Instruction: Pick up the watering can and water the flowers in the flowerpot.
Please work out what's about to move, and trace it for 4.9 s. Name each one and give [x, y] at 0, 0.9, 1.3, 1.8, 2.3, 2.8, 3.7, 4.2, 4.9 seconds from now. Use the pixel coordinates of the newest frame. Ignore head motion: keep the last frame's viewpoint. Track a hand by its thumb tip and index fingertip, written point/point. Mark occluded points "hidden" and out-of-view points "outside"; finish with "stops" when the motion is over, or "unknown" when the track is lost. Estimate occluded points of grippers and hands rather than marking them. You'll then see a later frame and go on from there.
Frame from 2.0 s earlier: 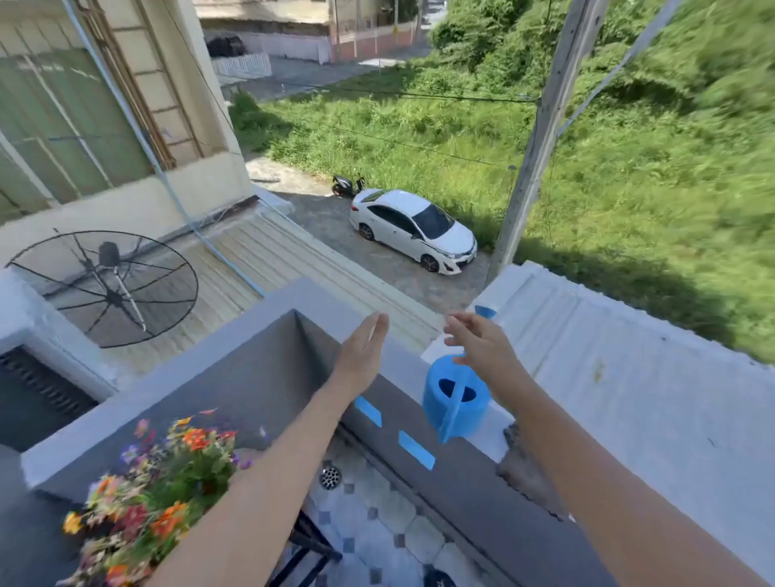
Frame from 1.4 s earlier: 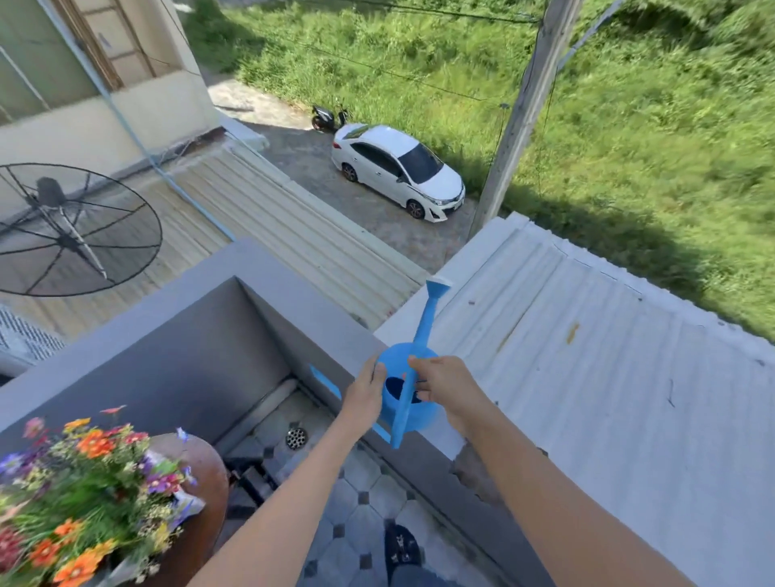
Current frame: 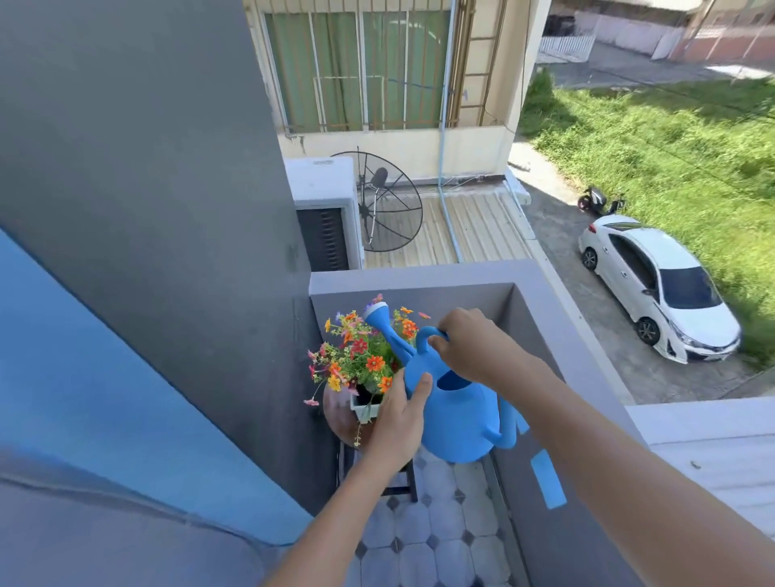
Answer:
blue watering can: [458, 405] [466, 403] [495, 398] [473, 392] [467, 404] [464, 429] [519, 467] [469, 461] [515, 460]
left hand: [429, 372]/[428, 362] [436, 353]/[442, 367] [467, 350]/[470, 360] [440, 341]/[450, 357] [429, 357]/[432, 369] [434, 376]/[433, 387] [491, 404]/[480, 405] [436, 400]/[431, 414] [486, 395]/[473, 399]
right hand: [438, 334]/[458, 347] [442, 318]/[451, 321] [468, 310]/[479, 313] [444, 307]/[450, 304] [429, 319]/[441, 318] [432, 335]/[448, 342] [489, 360]/[513, 374] [437, 352]/[456, 366] [482, 348]/[505, 358]

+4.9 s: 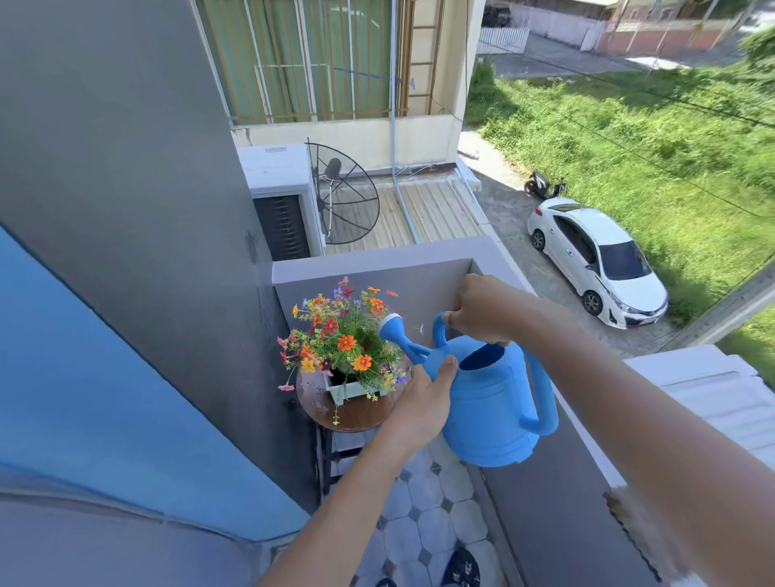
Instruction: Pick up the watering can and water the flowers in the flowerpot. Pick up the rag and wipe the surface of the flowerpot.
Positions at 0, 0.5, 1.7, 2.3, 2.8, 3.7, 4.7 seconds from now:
blue watering can: [487, 403] [452, 380] [570, 364] [596, 377] stops
brown rag: [639, 534] [639, 534] [639, 534] [639, 534] [639, 534] [637, 537] [445, 406]
left hand: [457, 347]/[445, 357] [428, 333]/[425, 347] [574, 335]/[566, 340] [594, 348]/[583, 346] [631, 327]/[631, 321] [671, 503]/[652, 496] [453, 376]/[441, 372]
right hand: [450, 309]/[471, 315] [429, 299]/[450, 312] [603, 325]/[593, 326] [622, 350]/[618, 351] [664, 382]/[657, 381] [687, 539]/[709, 530] [473, 395]/[479, 414]

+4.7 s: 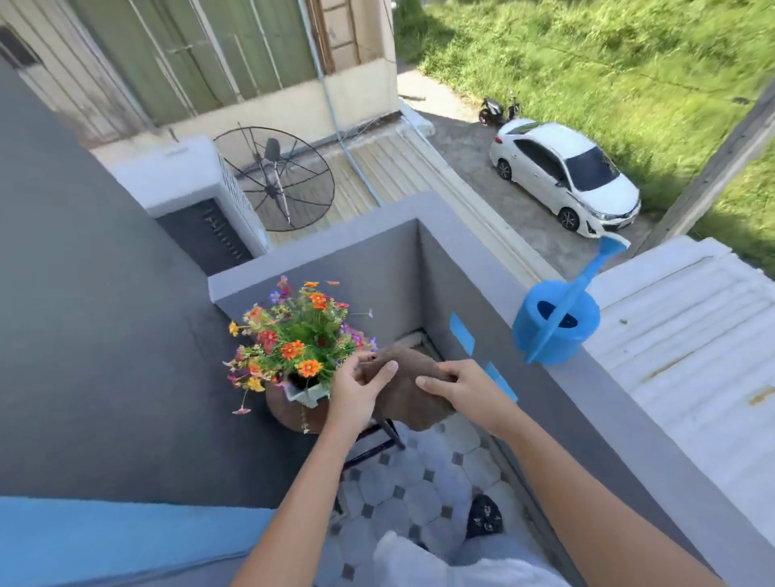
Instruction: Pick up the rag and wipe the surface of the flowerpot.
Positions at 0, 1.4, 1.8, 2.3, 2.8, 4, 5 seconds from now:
brown rag: [408, 386] [404, 337] [404, 333] [390, 293] [359, 254] [370, 270] [379, 217]
pale green flowerpot with colorful flowers: [305, 357] [305, 357] [300, 360] [317, 330] [315, 267] [317, 242] [328, 233]
left hand: [395, 364]/[384, 361] [356, 357]/[374, 367] [362, 365]/[366, 366] [320, 348]/[327, 348] [316, 291]/[326, 292] [321, 271]/[323, 271] [342, 262]/[345, 264]
right hand: [417, 379]/[432, 395] [409, 338]/[407, 342] [407, 335]/[405, 338] [393, 297]/[391, 282] [351, 284]/[351, 252] [382, 305]/[364, 278] [374, 240]/[376, 206]

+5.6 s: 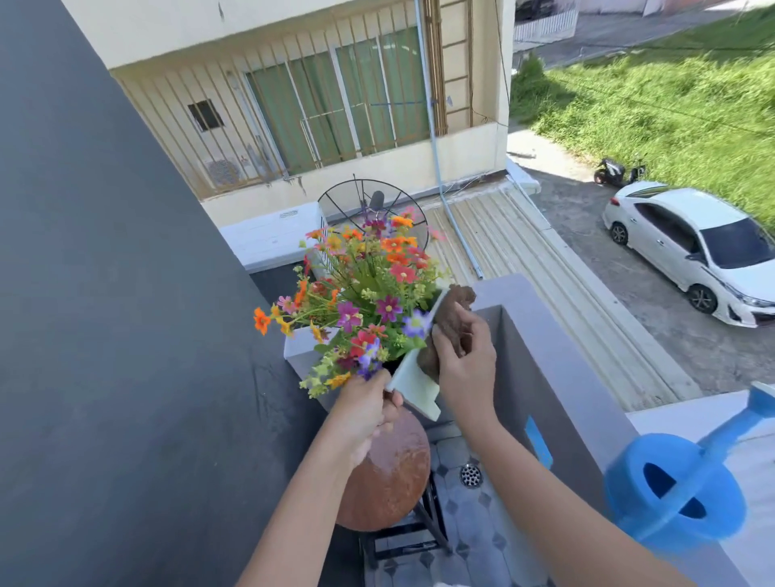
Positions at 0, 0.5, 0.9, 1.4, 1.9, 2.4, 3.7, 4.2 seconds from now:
brown rag: [447, 324] [418, 358] [461, 305] [431, 320] [418, 343] [448, 297] [405, 356] [390, 354]
pale green flowerpot with colorful flowers: [385, 336] [377, 319] [382, 321] [378, 308] [372, 298] [368, 317] [363, 314] [349, 308]
left hand: [387, 377]/[386, 388] [373, 361]/[381, 369] [381, 363]/[380, 365] [380, 350]/[374, 357] [371, 340]/[369, 346] [366, 354]/[361, 364] [378, 331]/[386, 372] [362, 333]/[377, 347]
right hand: [438, 333]/[449, 310] [414, 387]/[411, 348] [457, 315]/[467, 287] [422, 348]/[417, 313] [427, 371]/[412, 340] [450, 286]/[446, 261] [409, 324]/[426, 333] [380, 323]/[396, 332]

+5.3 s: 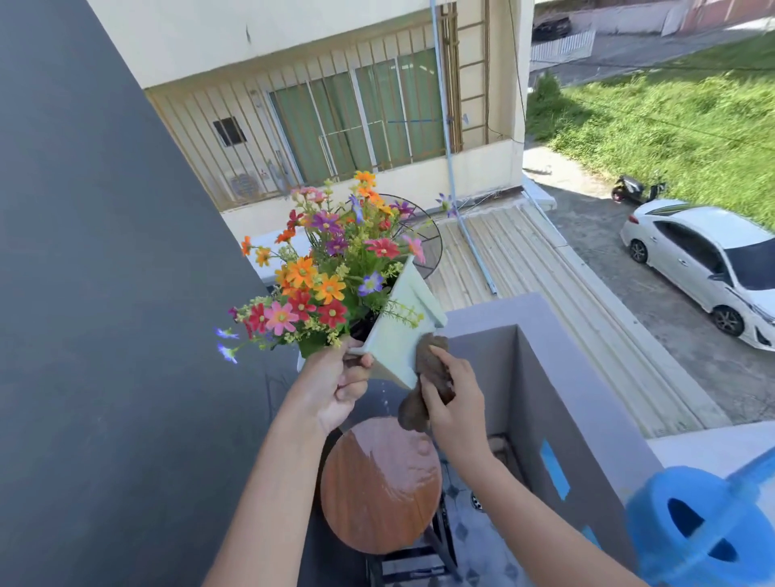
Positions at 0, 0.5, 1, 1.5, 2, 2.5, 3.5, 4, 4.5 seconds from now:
brown rag: [426, 379] [447, 318] [435, 317] [440, 313] [450, 307] [418, 364] [467, 328] [459, 373] [430, 378]
pale green flowerpot with colorful flowers: [369, 309] [372, 321] [372, 311] [374, 325] [370, 318] [364, 309] [388, 327] [394, 343] [402, 335]
left hand: [356, 346]/[357, 350] [377, 355]/[379, 359] [375, 348]/[380, 352] [384, 367]/[387, 372] [375, 362]/[373, 369] [363, 351]/[361, 358] [351, 367]/[343, 377] [344, 348]/[341, 365] [385, 375]/[390, 370]
right hand: [426, 380]/[428, 349] [446, 309]/[456, 275] [433, 332]/[432, 298] [432, 299]/[439, 274] [449, 298]/[458, 274] [418, 391]/[403, 359] [449, 277]/[457, 290] [451, 328]/[460, 327] [439, 330]/[458, 335]

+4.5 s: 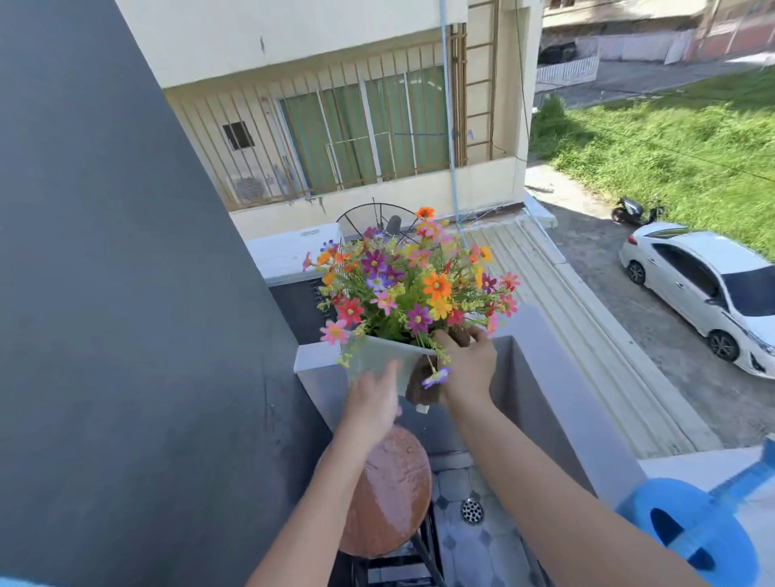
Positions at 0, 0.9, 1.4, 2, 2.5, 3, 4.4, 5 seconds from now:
brown rag: [424, 379] [427, 348] [407, 360] [431, 319] [407, 328] [410, 382] [427, 398] [409, 373]
pale green flowerpot with colorful flowers: [400, 336] [362, 349] [348, 330] [355, 339] [348, 335] [348, 326] [370, 361] [354, 349]
left hand: [381, 374]/[386, 370] [356, 376]/[364, 384] [347, 361]/[345, 365] [357, 364]/[355, 369] [355, 369]/[359, 371] [346, 358]/[346, 361] [306, 366]/[316, 385] [385, 364]/[402, 389]
right hand: [435, 333]/[453, 339] [427, 318]/[433, 290] [403, 381]/[401, 345] [426, 321]/[435, 294] [400, 316]/[406, 280] [411, 397]/[405, 361] [423, 349]/[432, 366] [389, 368]/[399, 362]

